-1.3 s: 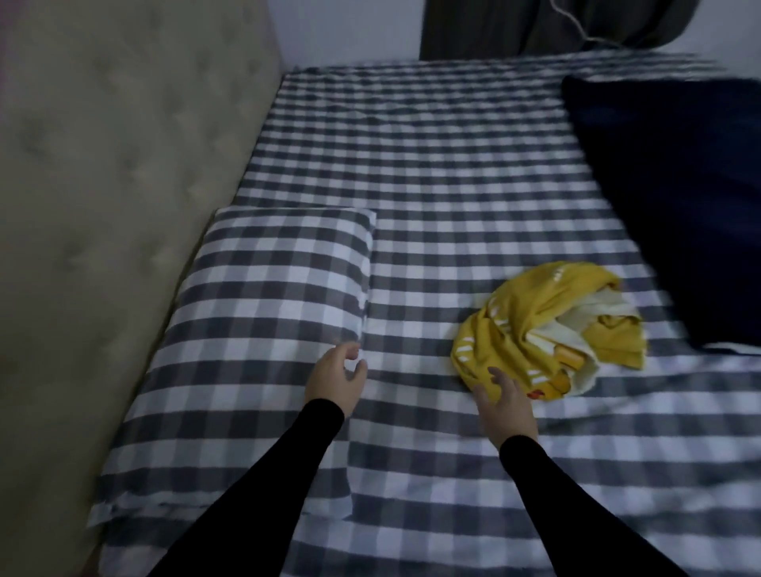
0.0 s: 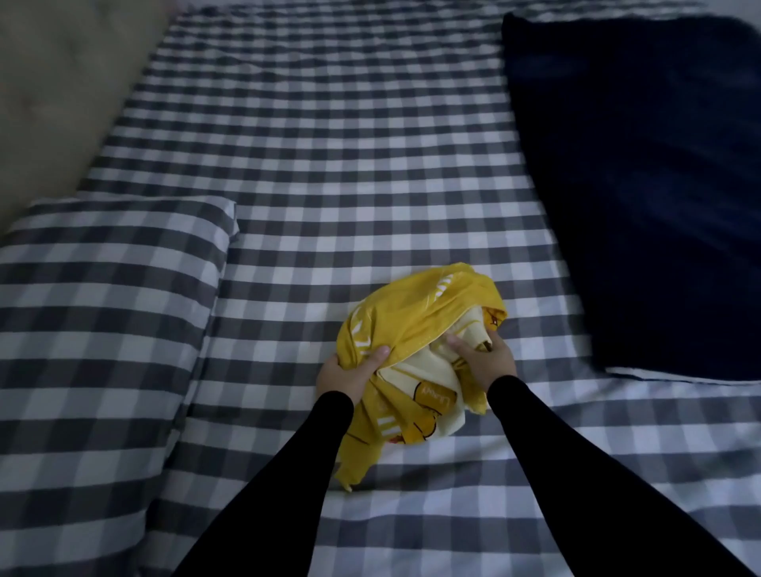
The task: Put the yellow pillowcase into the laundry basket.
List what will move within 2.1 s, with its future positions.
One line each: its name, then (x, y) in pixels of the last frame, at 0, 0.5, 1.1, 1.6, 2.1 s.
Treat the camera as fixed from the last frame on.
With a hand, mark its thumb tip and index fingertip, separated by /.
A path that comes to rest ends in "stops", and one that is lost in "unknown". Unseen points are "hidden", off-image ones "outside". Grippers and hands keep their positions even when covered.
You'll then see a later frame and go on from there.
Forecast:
yellow patterned pillowcase: (416, 351) (244, 409) hidden outside outside
left hand: (386, 347)/(360, 356) (204, 388)/(198, 386) unknown
right hand: (444, 335)/(469, 327) (336, 340)/(358, 327) outside outside outside

